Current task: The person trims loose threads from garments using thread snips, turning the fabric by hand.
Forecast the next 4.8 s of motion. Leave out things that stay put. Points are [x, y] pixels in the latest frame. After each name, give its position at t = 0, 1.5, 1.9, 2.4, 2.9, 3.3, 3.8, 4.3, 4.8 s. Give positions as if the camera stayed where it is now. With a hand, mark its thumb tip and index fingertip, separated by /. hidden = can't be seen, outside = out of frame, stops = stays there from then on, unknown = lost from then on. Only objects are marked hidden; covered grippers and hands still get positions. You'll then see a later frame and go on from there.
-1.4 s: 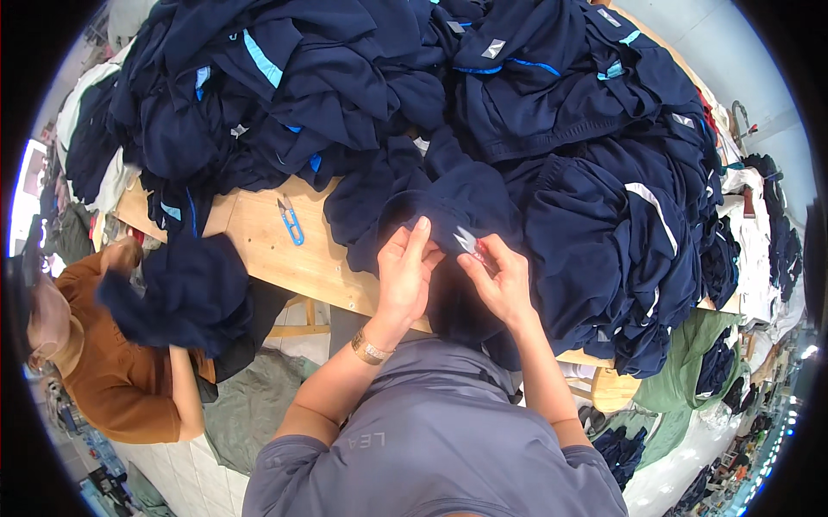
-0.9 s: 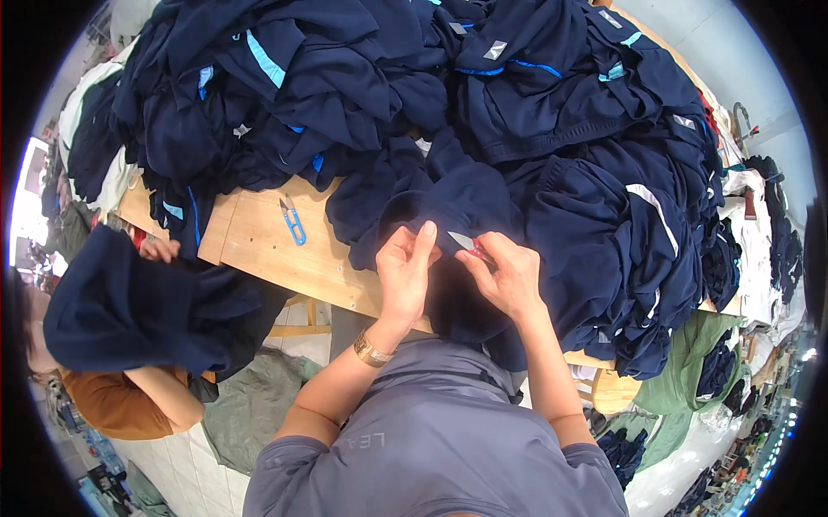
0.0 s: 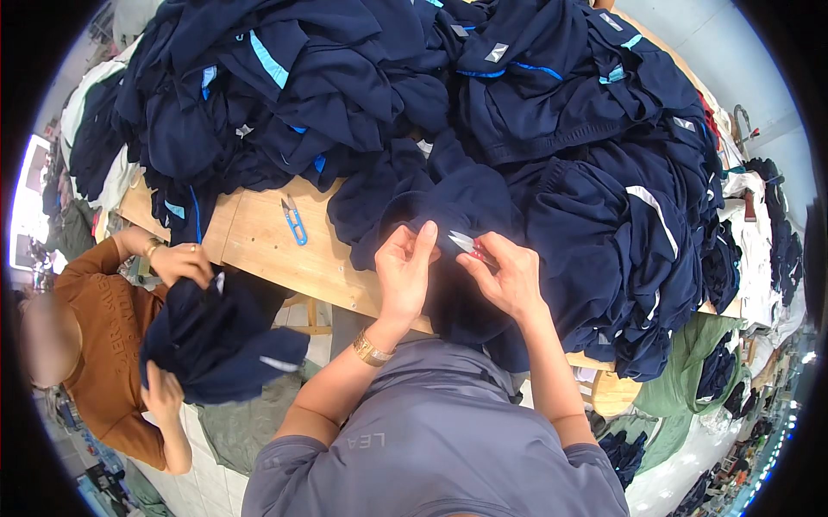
red thread snips: [474, 249] [482, 241] [474, 245] [456, 247] [468, 239] [494, 225] [483, 223] [470, 238] [511, 225]
left hand: [428, 224]/[434, 242] [424, 219]/[434, 231] [430, 227]/[436, 224] [438, 238]/[434, 231] [446, 241]/[439, 233] [442, 235]/[439, 227] [447, 238]/[442, 231] [449, 240]/[442, 235] [430, 228]/[434, 221]
right hand: [459, 258]/[483, 253] [469, 245]/[487, 242] [454, 240]/[459, 226] [462, 244]/[466, 228] [464, 246]/[469, 231] [476, 232]/[467, 239] [469, 233]/[469, 236] [467, 245]/[471, 232] [485, 235]/[477, 240]

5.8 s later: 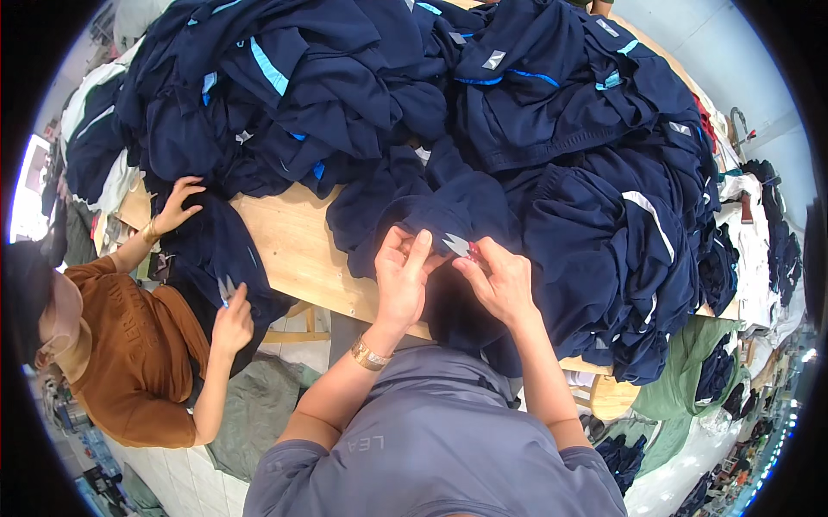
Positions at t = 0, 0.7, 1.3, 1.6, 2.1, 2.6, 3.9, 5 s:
red thread snips: [468, 252] [469, 255] [472, 256] [509, 230] [496, 231] [473, 230] hidden [462, 253]
right hand: [454, 262]/[478, 262] [454, 266]/[482, 266] [441, 258]/[459, 242] [478, 232]/[479, 233] [470, 237]/[469, 241] [457, 241]/[464, 250] unknown

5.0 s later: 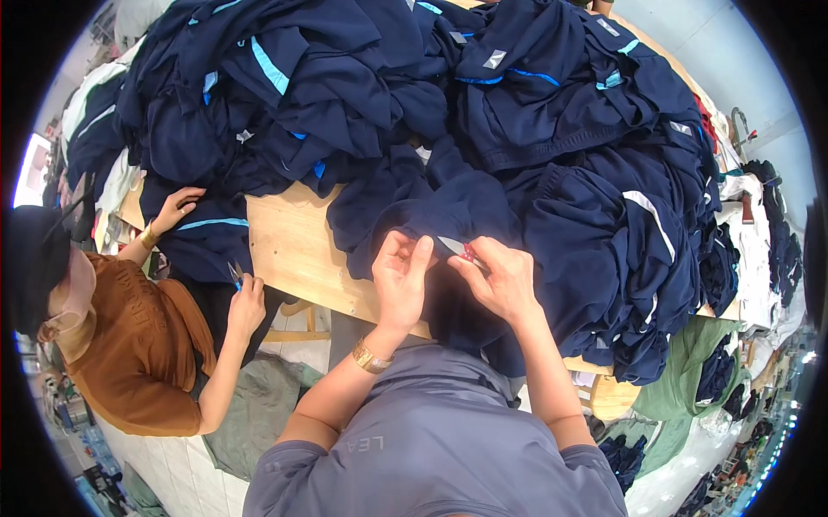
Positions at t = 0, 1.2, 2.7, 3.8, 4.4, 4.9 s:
red thread snips: [463, 252] [510, 219] [465, 222] [462, 239] [453, 243] [466, 239]
navy garment with white trim: [442, 229] [442, 229] [428, 240] stops
left hand: [425, 238]/[423, 245] [446, 259]/[428, 256] [422, 264]/[422, 237] [425, 256]/[426, 242] stops
right hand: [455, 259]/[476, 256] [488, 224]/[485, 231] [436, 230]/[436, 222] [455, 245]/[476, 248] [445, 254]/[472, 253] [438, 249]/[447, 245]

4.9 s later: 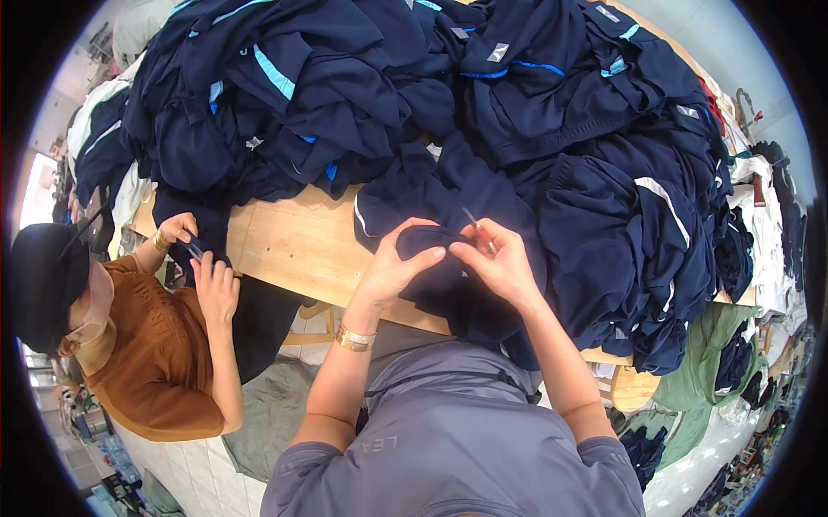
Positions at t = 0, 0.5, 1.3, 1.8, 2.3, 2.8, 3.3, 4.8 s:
red thread snips: [481, 234] [490, 227] [493, 226] [467, 238] [485, 222] [475, 242] [474, 247] [482, 215]
left hand: [443, 254]/[440, 233] [434, 249]/[436, 235] [436, 240]/[438, 230] [438, 237]/[441, 222] [447, 262]/[446, 244] [448, 254]/[443, 248] [451, 263]/[448, 254] [431, 231]/[426, 217]
right hand: [453, 246]/[462, 241] [462, 250]/[458, 232] [469, 234]/[467, 235] [444, 254]/[462, 237] [467, 236]/[461, 240] [469, 245]/[488, 255] [465, 258]/[491, 257] [450, 229]/[460, 217]

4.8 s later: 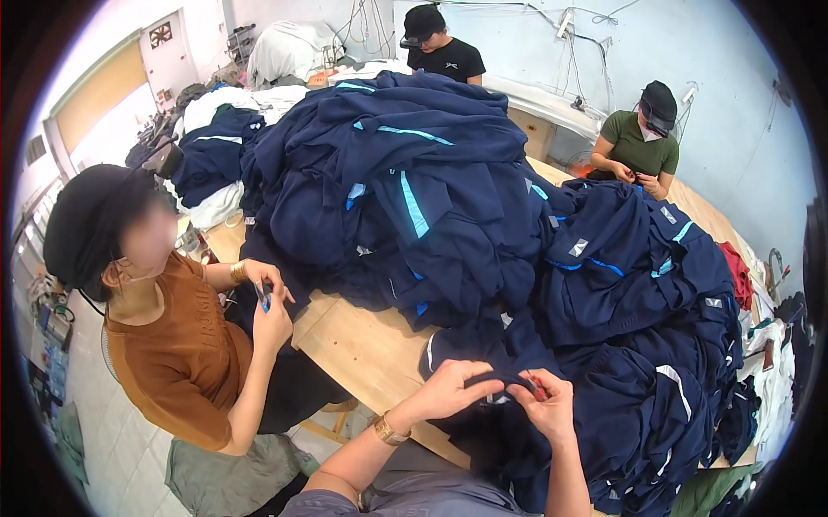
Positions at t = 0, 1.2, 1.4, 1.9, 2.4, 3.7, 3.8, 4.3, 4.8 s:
red thread snips: [536, 385] [535, 378] [528, 381] [551, 395] [537, 407] [520, 389] [521, 386] [591, 372] [525, 401]
navy garment with white trim: [498, 385] [486, 396] [485, 394] [496, 395] [497, 397] [492, 400] stops
left hand: [498, 389]/[495, 377] [478, 416]/[473, 387] [475, 409]/[468, 391] [494, 414]/[487, 398] [488, 416]/[485, 402] [484, 415]/[483, 395] [491, 414]/[490, 399] [479, 382]/[480, 378] [493, 404]/[494, 397]
right hand: [508, 390]/[519, 383] [501, 380]/[505, 386] [504, 381]/[507, 386] [516, 399]/[522, 403] [510, 405]/[519, 389] [505, 395]/[501, 405] [507, 392]/[502, 403] [564, 381]/[553, 385] [498, 413]/[503, 410]

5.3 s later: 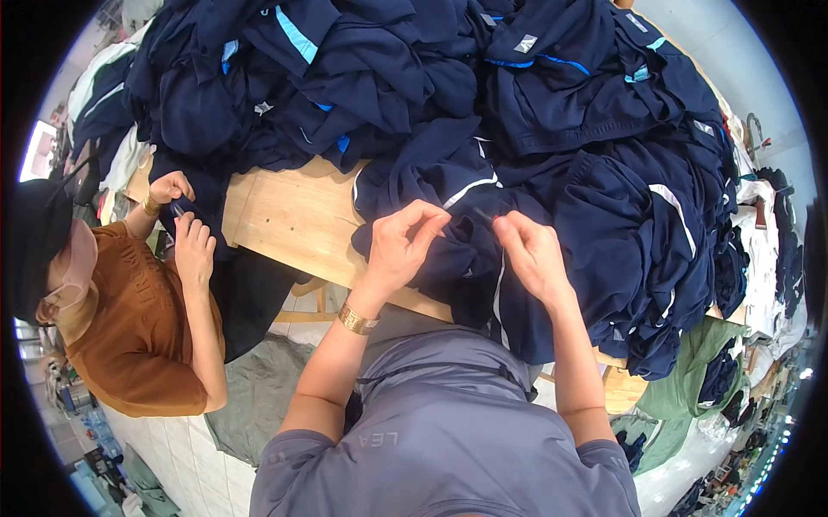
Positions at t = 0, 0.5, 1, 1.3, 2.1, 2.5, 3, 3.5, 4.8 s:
red thread snips: [494, 222] [469, 248] [480, 222] [469, 234] [501, 233] [519, 233] [647, 242] [540, 205] [484, 229]
navy garment with white trim: [453, 233] [450, 231] [451, 219] [442, 221] [467, 211] [460, 224] [488, 220] [452, 224] [450, 227]
left hand: [444, 218]/[441, 218] [443, 222]/[441, 222] [438, 207]/[435, 208] [434, 206]/[433, 208] [424, 203]/[409, 179] [487, 257]/[477, 227] [427, 257]/[436, 204] [393, 216]/[392, 216] [456, 252]/[435, 217]
right hand: [494, 223]/[497, 237] [462, 260]/[495, 261] [475, 231]/[488, 237] [455, 242]/[465, 228] [574, 165]/[576, 151] [488, 237]/[499, 224] [592, 218]/[609, 217] [519, 208]/[525, 200] [456, 226]/[467, 210]

